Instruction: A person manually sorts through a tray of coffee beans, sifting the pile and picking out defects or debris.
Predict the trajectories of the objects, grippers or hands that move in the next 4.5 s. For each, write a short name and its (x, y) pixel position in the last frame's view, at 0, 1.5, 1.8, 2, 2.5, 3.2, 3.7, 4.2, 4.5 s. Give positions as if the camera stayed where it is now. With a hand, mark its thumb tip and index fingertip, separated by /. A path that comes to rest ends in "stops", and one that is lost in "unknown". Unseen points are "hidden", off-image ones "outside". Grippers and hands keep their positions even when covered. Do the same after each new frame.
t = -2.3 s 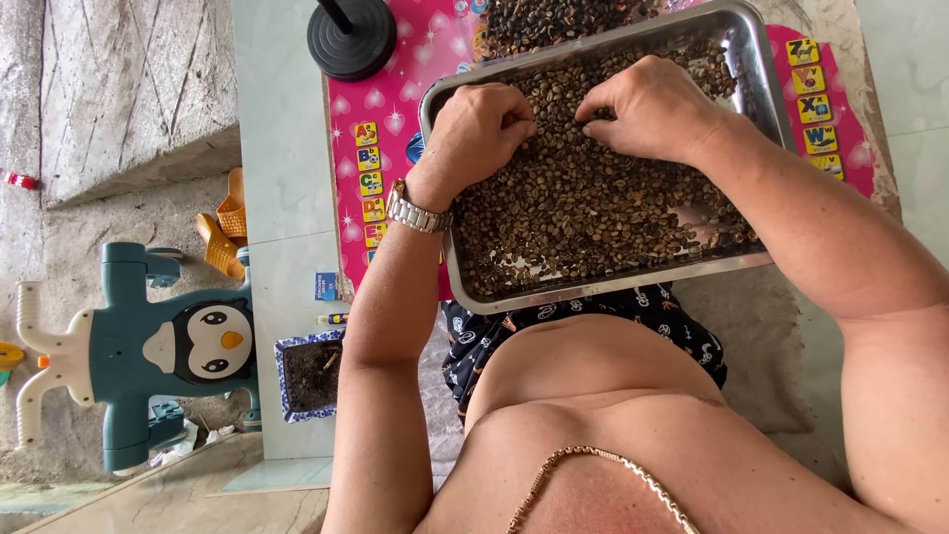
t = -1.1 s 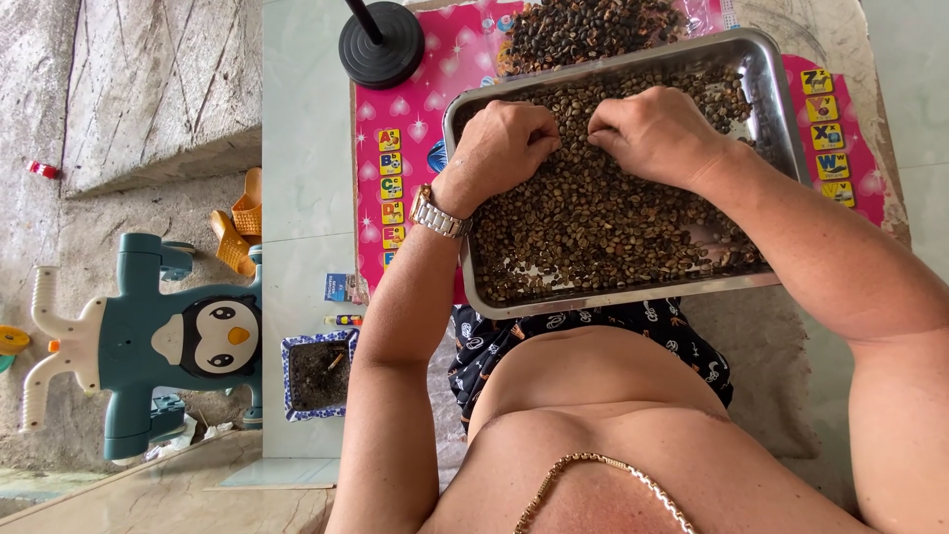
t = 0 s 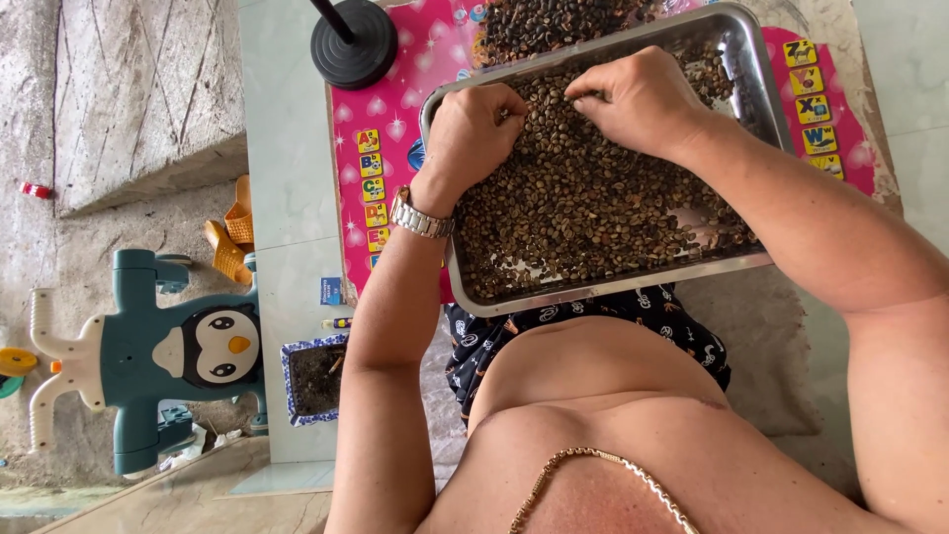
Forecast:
small handful of dark coffee beans: (501, 116) (531, 148) (533, 149) (534, 148) (529, 143) (529, 145) hidden hidden hidden
left hand: (511, 120)/(521, 114) (525, 159)/(551, 141) (532, 163)/(551, 146) (535, 163)/(544, 152) (542, 154)/(548, 147) (532, 156)/(544, 149) (532, 153)/(536, 156) (539, 159)/(540, 159) (541, 159)/(540, 161)
right hand: (582, 96)/(569, 91) (581, 150)/(567, 143) (584, 149)/(573, 147) (580, 150)/(574, 149) (578, 149)/(571, 151) (586, 144)/(574, 147) (579, 147)/(582, 158) (581, 159)/(584, 157) (584, 158)/(587, 156)

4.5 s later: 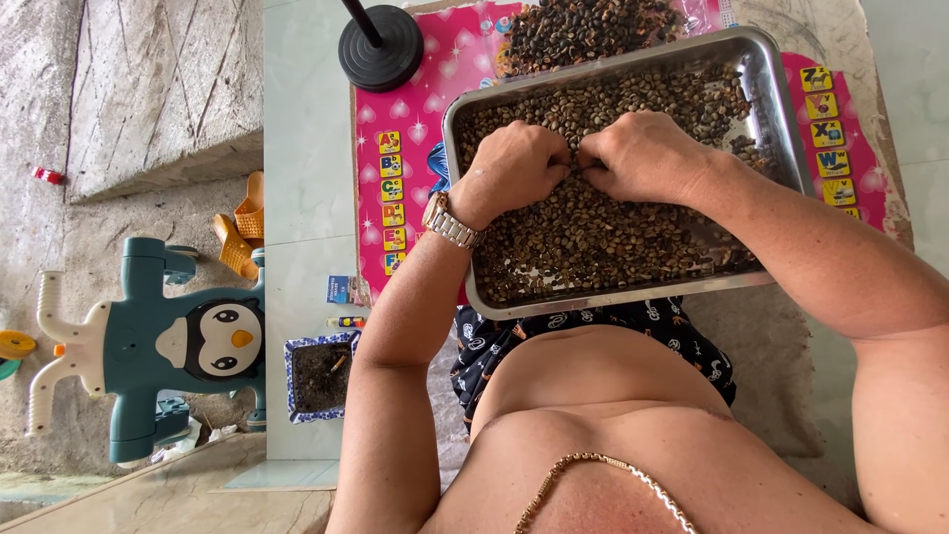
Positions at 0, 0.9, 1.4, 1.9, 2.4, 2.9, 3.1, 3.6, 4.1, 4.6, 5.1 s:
small handful of dark coffee beans: hidden (643, 122) (641, 117) (640, 111) (639, 106) (644, 102) (646, 101) (651, 97) hidden hidden hidden
left hand: (557, 169)/(556, 171) (568, 152)/(566, 151) (562, 178)/(568, 172) (571, 137)/(573, 139) (567, 160)/(565, 157) (535, 138)/(539, 136) (523, 143)/(532, 139) (527, 171)/(534, 171) (531, 152)/(545, 143) (533, 157)/(539, 148) (527, 157)/(537, 151)
right hand: (598, 171)/(602, 168) (633, 87)/(614, 101) (613, 130)/(603, 131) (617, 138)/(611, 143) (622, 86)/(632, 110) (601, 150)/(597, 150) (595, 143)/(598, 148) (641, 77)/(638, 95) (611, 134)/(607, 130) (605, 137)/(605, 139) (646, 81)/(647, 88)

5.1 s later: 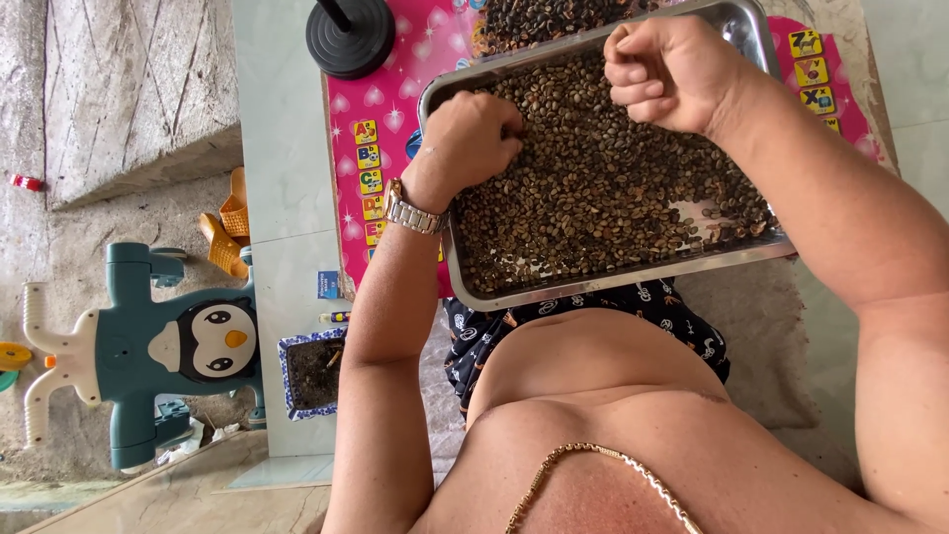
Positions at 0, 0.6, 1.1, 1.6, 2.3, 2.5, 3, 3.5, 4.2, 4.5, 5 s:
small handful of dark coffee beans: (497, 119) (488, 107) (497, 101) (489, 100) (477, 99) hidden hidden hidden (514, 116) hidden hidden
left hand: (506, 140)/(516, 132) (498, 109)/(508, 106) (506, 104)/(514, 98) (515, 106)/(516, 104) (498, 65)/(498, 75) (507, 77)/(499, 87) (519, 83)/(517, 93) (540, 134)/(543, 129) (517, 127)/(531, 113) (523, 141)/(537, 125) (531, 11)/(529, 42)
right hand: (624, 50)/(624, 58) (604, 82)/(599, 82) (595, 105)/(600, 109) (595, 58)/(601, 71) (571, 100)/(563, 107) (569, 101)/(568, 106) (595, 72)/(584, 82) (574, 84)/(596, 109) (587, 110)/(583, 116) (577, 103)/(574, 103) unknown

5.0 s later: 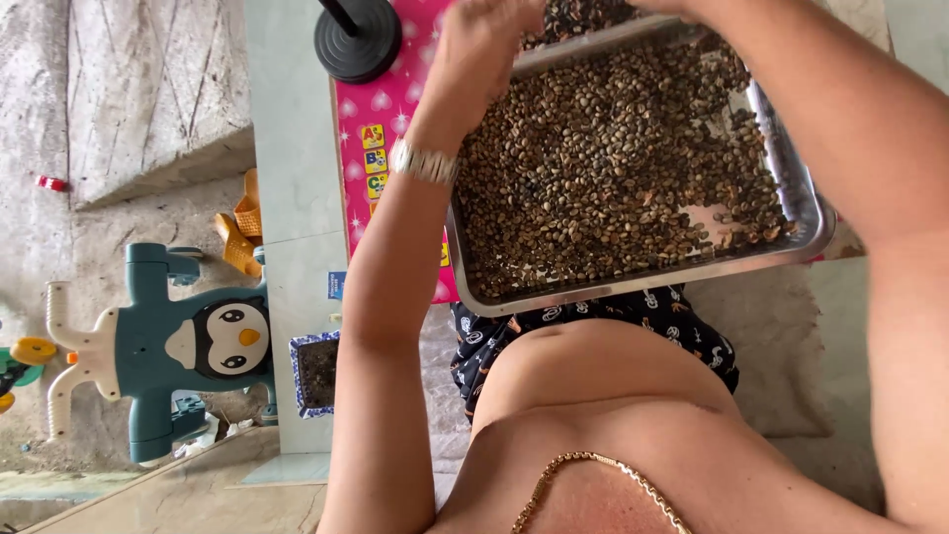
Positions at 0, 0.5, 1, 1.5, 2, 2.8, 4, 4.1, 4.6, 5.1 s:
left hand: (538, 4)/(536, 36) outside (496, 134)/(491, 135) (427, 176)/(418, 151) (445, 268)/(441, 254) (426, 281)/(431, 281) (525, 118)/(534, 113) (516, 111)/(527, 100) (490, 89)/(499, 84) (499, 95)/(504, 85)

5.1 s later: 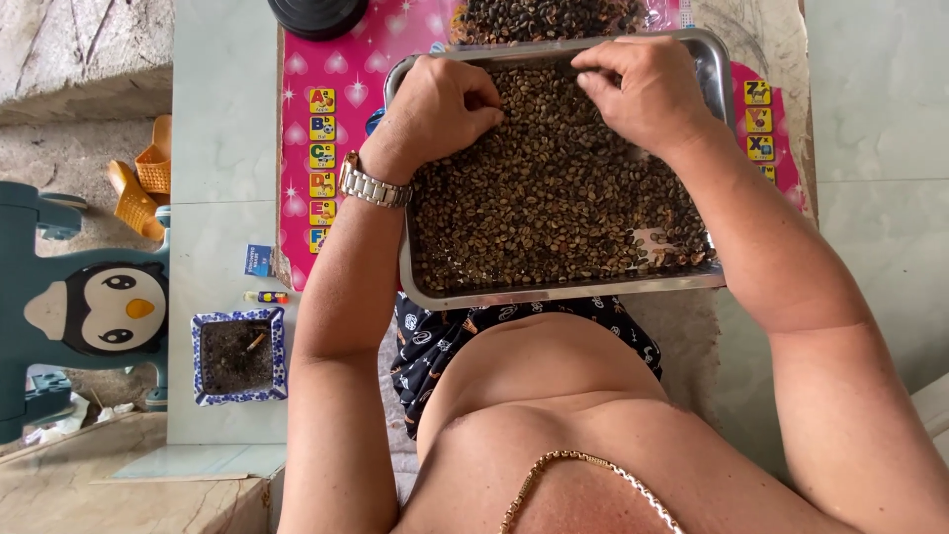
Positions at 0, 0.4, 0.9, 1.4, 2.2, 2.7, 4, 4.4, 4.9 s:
small handful of dark coffee beans: (473, 101) (480, 100) hidden hidden hidden (498, 137) (478, 174) (485, 175) (494, 178)
left hand: (489, 114)/(496, 106) (487, 111)/(499, 105) (477, 152)/(493, 135) (509, 122)/(526, 119) (511, 120)/(523, 118) (495, 153)/(518, 149) (483, 187)/(497, 191) (481, 209)/(486, 202) (476, 153)/(479, 156)
right hand: (584, 76)/(575, 60) (563, 74)/(559, 81) (578, 112)/(571, 113) (571, 114)/(566, 107) (564, 120)/(567, 128) (570, 131)/(559, 128) (571, 120)/(568, 122) (579, 128)/(563, 128) (587, 136)/(570, 140)

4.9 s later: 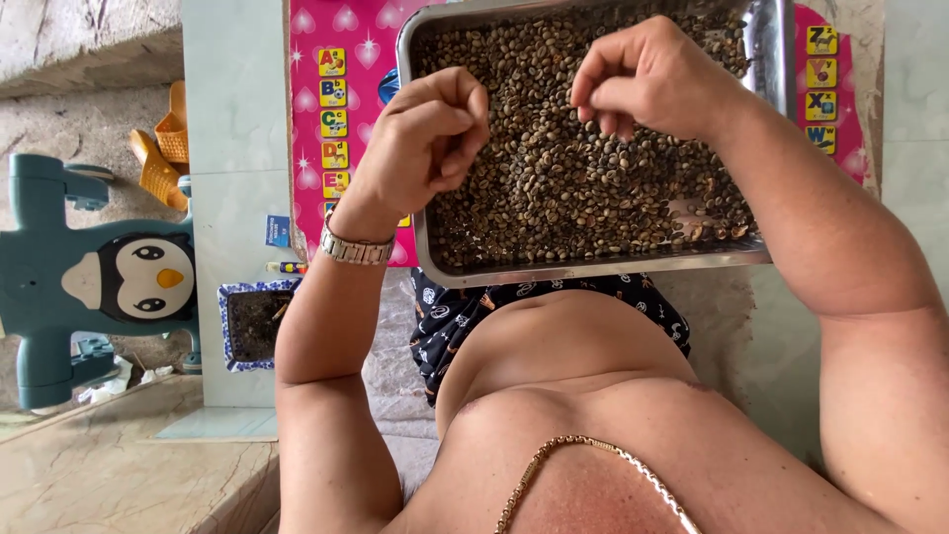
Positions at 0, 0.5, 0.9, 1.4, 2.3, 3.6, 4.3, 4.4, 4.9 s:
small handful of dark coffee beans: (499, 151) (508, 153) (494, 149) (475, 142) hidden hidden hidden hidden hidden
left hand: (477, 125)/(480, 129) (511, 164)/(525, 155) (508, 137)/(508, 142) (443, 47)/(514, 92) (525, 83)/(519, 89) (538, 62)/(548, 56) outside/(530, 9) outside (490, 236)/(491, 246)
right hand: (601, 104)/(582, 108) (611, 117)/(594, 119) (631, 134)/(615, 121) (600, 130)/(583, 118) (618, 99)/(609, 81) (580, 70)/(575, 66) (592, 7)/(593, 6) outside (630, 219)/(623, 205)

